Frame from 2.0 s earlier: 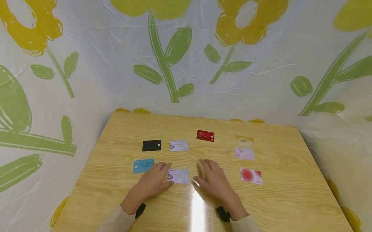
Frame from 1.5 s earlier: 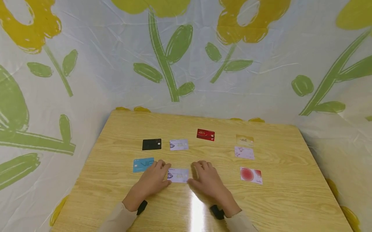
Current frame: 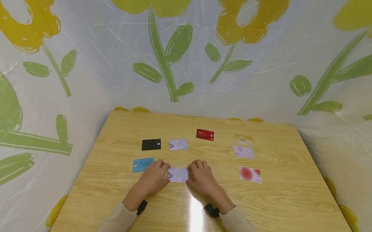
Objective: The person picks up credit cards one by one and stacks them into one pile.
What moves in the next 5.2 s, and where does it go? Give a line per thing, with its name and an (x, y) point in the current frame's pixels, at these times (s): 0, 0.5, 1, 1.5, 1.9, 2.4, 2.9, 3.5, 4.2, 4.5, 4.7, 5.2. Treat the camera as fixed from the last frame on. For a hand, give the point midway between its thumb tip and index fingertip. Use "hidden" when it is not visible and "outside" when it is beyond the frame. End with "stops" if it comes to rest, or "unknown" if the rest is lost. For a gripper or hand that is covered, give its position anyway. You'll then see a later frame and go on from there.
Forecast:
lavender card with diamond design: (178, 175) (177, 175) (177, 176) (182, 170) (190, 164) (197, 161) stops
left hand: (176, 174) (176, 174) (175, 172) (180, 166) (188, 160) (196, 158) (196, 159) (196, 158) (194, 160) (187, 163) (184, 167) (174, 165)
right hand: (193, 176) (194, 175) (193, 174) (199, 168) (206, 162) (212, 159) (213, 159) (213, 160) (212, 160) (209, 165) (206, 168) (196, 165)

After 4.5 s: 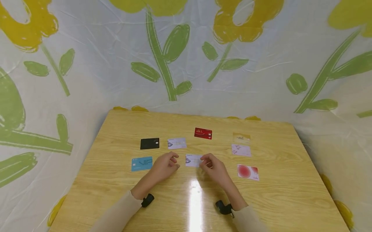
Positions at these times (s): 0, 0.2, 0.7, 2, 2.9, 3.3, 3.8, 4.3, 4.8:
blue VIP card: (142, 164) (142, 164) (142, 164) (142, 164) (142, 163) (142, 163) (145, 161) (154, 159) (167, 158)
left hand: (185, 162) (183, 165) (172, 163) (140, 163) (140, 163) (140, 163) (141, 160) (151, 156) (164, 157)
right hand: (207, 163) (204, 166) (194, 164) (156, 160) (157, 161) (156, 160) (159, 156) (170, 152) (184, 152)

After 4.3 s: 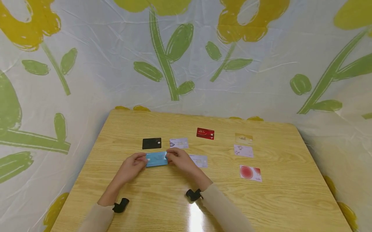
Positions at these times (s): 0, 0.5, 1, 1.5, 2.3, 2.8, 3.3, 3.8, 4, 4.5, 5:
blue VIP card: (156, 159) (170, 159) (186, 158) (197, 159) stops
left hand: (153, 157) (166, 157) (182, 156) (194, 158) (196, 158) (196, 158) (196, 158) (189, 155) (182, 151) (177, 145) (178, 142)
right hand: (172, 153) (186, 152) (202, 153) (213, 154) (213, 156) (213, 156) (213, 156) (211, 152) (207, 149) (198, 143) (192, 141)

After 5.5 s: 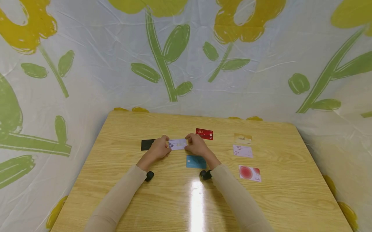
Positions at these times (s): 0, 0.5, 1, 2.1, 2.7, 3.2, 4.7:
lavender card with diamond design: (178, 144) (178, 144) (178, 144) (178, 144) (182, 145) (189, 150) (197, 161)
left hand: (176, 144) (176, 144) (176, 143) (176, 142) (180, 143) (186, 148) (195, 158)
right hand: (191, 143) (191, 144) (191, 143) (192, 141) (197, 142) (205, 146) (212, 159)

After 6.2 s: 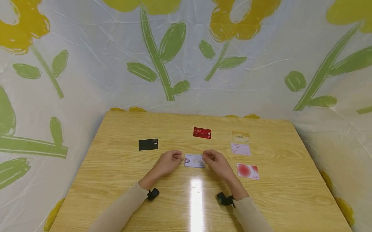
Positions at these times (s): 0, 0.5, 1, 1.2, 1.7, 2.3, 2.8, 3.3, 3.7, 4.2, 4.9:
left hand: (189, 156) (174, 153) (162, 151) (156, 149) (146, 144) (144, 144) (145, 144) (145, 145) (145, 144) (145, 144) (151, 142)
right hand: (209, 155) (197, 149) (184, 147) (180, 146) (168, 142) (163, 142) (162, 143) (162, 142) (162, 143) (162, 142) (168, 139)

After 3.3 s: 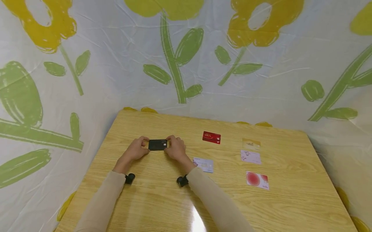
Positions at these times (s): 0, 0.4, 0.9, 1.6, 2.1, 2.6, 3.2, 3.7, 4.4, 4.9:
black card: (158, 145) (158, 144) (158, 145) (164, 143) (176, 148) (190, 154) (203, 161) (204, 164) stops
left hand: (155, 145) (155, 145) (155, 144) (162, 142) (174, 147) (188, 154) (199, 159) (201, 162) stops
right hand: (172, 144) (172, 144) (171, 143) (178, 140) (191, 145) (205, 153) (217, 160) (219, 162) stops

